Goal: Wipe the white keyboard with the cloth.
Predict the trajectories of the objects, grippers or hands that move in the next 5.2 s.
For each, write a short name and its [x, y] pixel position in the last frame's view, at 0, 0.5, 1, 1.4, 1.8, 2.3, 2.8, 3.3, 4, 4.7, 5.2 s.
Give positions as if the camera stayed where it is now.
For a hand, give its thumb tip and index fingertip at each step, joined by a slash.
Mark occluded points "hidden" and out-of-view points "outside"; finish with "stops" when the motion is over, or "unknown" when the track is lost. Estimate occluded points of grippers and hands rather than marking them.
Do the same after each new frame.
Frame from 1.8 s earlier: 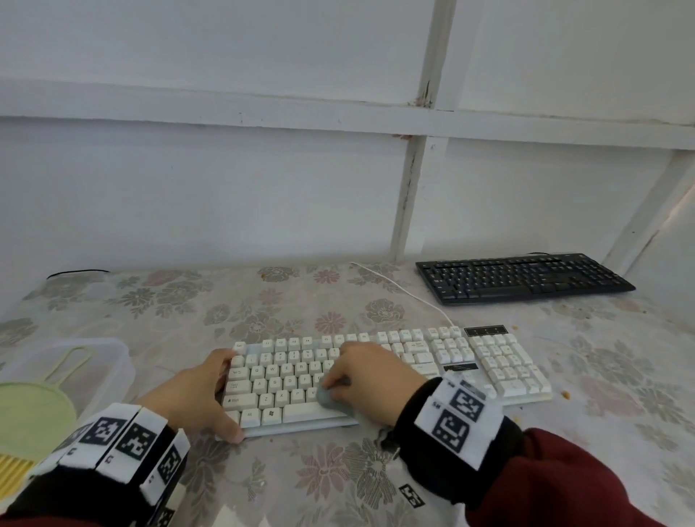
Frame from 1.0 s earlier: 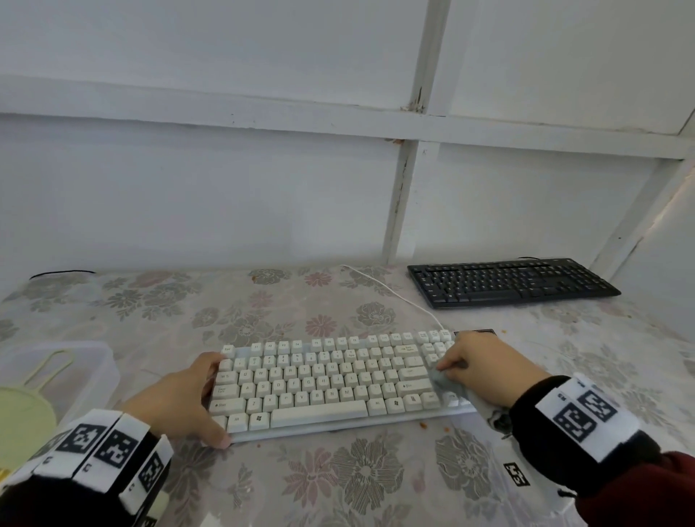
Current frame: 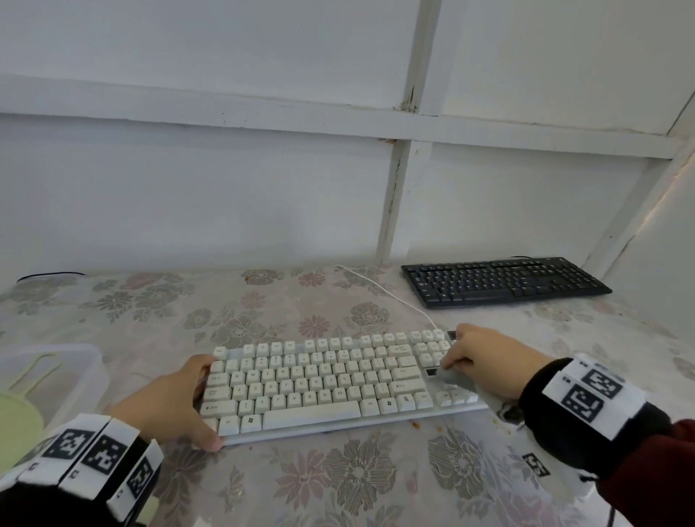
grey cloth: [456, 379] [467, 382] [454, 385] [442, 387] [451, 389] [461, 391] [471, 389] [499, 373] [496, 389] [535, 386] [540, 387]
left hand: [221, 452]/[220, 360] [220, 449]/[220, 362] [219, 452]/[220, 362] [219, 454]/[221, 364] [219, 461]/[223, 364] [217, 457]/[221, 363] [220, 454]/[219, 362] [220, 452]/[220, 360] [216, 458]/[223, 366] [215, 469]/[224, 367] [218, 457]/[223, 365]
right hand: [442, 366]/[443, 377] [459, 371]/[473, 391] [473, 373]/[468, 378] [431, 376]/[427, 382] [448, 376]/[435, 375] [447, 377]/[441, 382] [466, 380]/[460, 381] [482, 358]/[489, 372] [481, 372]/[481, 379] [510, 358]/[499, 358] [515, 360]/[519, 367]

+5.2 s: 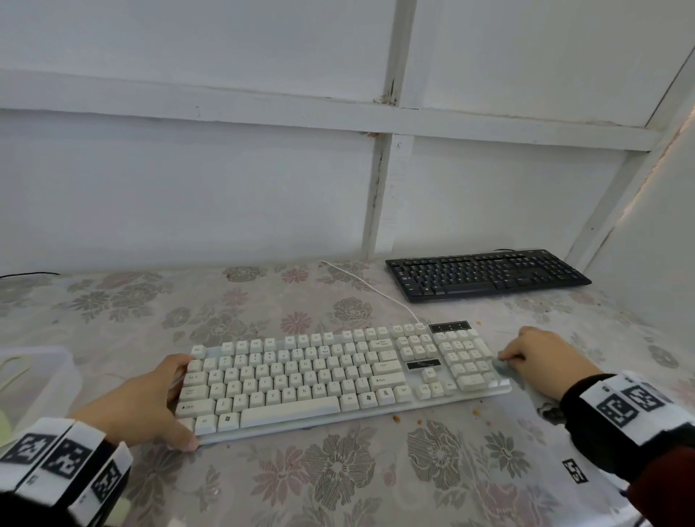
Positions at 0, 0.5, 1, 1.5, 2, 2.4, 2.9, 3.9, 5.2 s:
grey cloth: [518, 378] [204, 410] [186, 433] [187, 432] [232, 426] [323, 415] [272, 420] [186, 427] [366, 409]
left hand: [196, 457]/[203, 364] [194, 460]/[201, 360] [167, 466]/[205, 356] [174, 456]/[204, 358] [175, 458]/[204, 362] [174, 454]/[206, 362] [174, 458]/[206, 362] [177, 451]/[204, 362] [179, 455]/[209, 364]
right hand: [494, 352]/[498, 358] [202, 392]/[195, 392] [183, 440]/[167, 425] [188, 415]/[183, 411] [229, 418]/[221, 423] [311, 419]/[299, 427] [276, 400]/[254, 414] [182, 423]/[188, 418] [367, 393]/[358, 397]

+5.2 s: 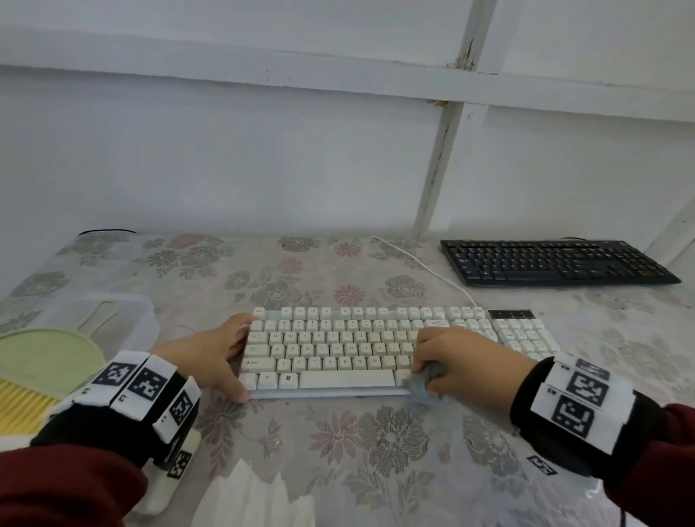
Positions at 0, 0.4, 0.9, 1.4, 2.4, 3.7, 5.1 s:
grey cloth: [422, 386] [415, 386] [444, 385] [538, 370] [553, 385] [569, 382] [602, 364]
left hand: [243, 405]/[268, 326] [249, 413]/[270, 325] [246, 422]/[272, 326] stops
right hand: [425, 370]/[414, 374] [417, 376]/[409, 376] [445, 366]/[438, 377] [504, 365]/[494, 351] [553, 369]/[550, 375] [549, 374]/[549, 370] [577, 357]/[561, 362]

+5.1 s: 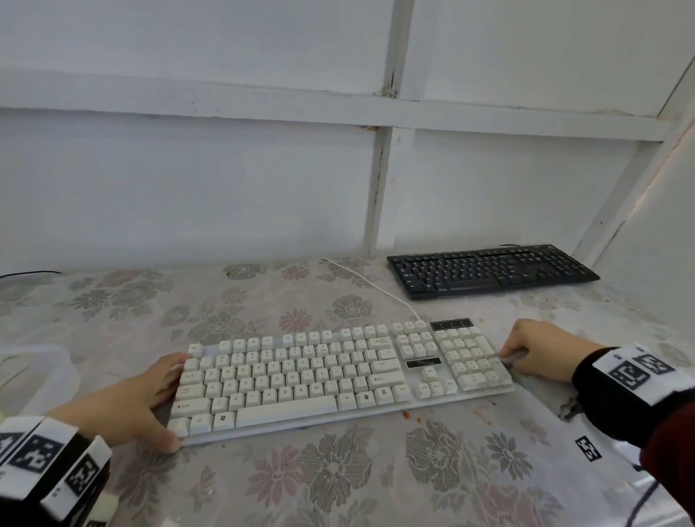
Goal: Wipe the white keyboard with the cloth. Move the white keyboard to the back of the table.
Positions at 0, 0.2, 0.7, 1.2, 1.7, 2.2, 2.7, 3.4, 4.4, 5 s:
grey cloth: [523, 367] [554, 374] [555, 345] [292, 329] outside outside [35, 380] stops
green hand brush with yellow bristles: outside outside outside outside outside outside outside [7, 406] outside outside
clear plastic container: [30, 380] [30, 380] [30, 380] [30, 380] [30, 380] [30, 380] [30, 380] outside outside outside
left hand: [164, 475]/[204, 361] [174, 469]/[203, 361] [164, 435]/[165, 379] outside outside outside outside outside [239, 423]/[207, 355] [228, 425]/[188, 351]
right hand: [511, 360]/[498, 366] [541, 355]/[514, 354] [538, 332]/[528, 322] [272, 308]/[273, 280] outside outside [1, 395]/[23, 382] outside/[44, 367] [447, 391]/[483, 330] [455, 404]/[464, 348]

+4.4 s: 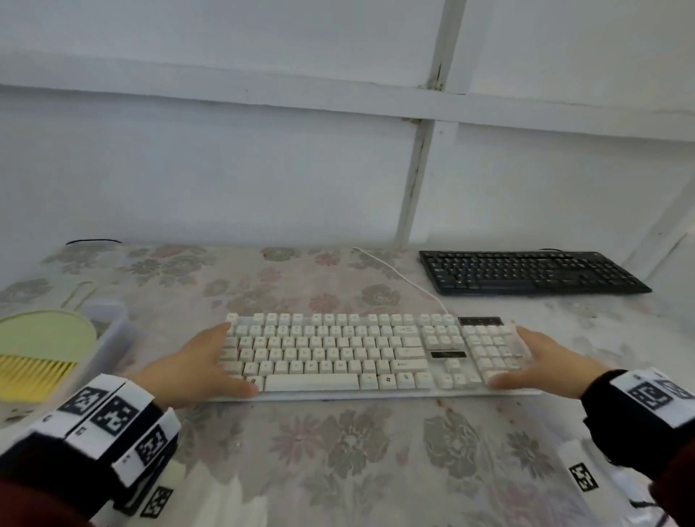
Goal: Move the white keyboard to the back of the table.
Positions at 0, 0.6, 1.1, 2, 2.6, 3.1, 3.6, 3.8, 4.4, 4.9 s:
white keyboard: [371, 354] [370, 354] [339, 341] [312, 298] [313, 274] [315, 270] stops
grey cloth: [100, 328] [100, 328] [100, 328] [100, 328] [100, 328] [100, 328] [100, 328] [100, 328] [100, 328] [45, 401]
green hand brush with yellow bristles: [38, 350] [38, 350] [38, 350] [38, 350] [38, 350] [38, 350] [38, 350] [38, 350] [38, 350] [78, 346]
left hand: [267, 386]/[242, 323] [257, 388]/[226, 318] [243, 368]/[202, 314] [226, 323]/[193, 289] [235, 289]/[200, 263] [240, 281]/[207, 256] [232, 280]/[209, 260] [230, 284]/[209, 260] outside outside
right hand: [470, 381]/[514, 329] [477, 396]/[492, 345] [448, 374]/[456, 342] [402, 316]/[419, 293] [393, 288]/[415, 264] [393, 283]/[413, 264] [398, 284]/[411, 269] [378, 283]/[396, 256] [45, 407]/[113, 332] outside/[88, 327]

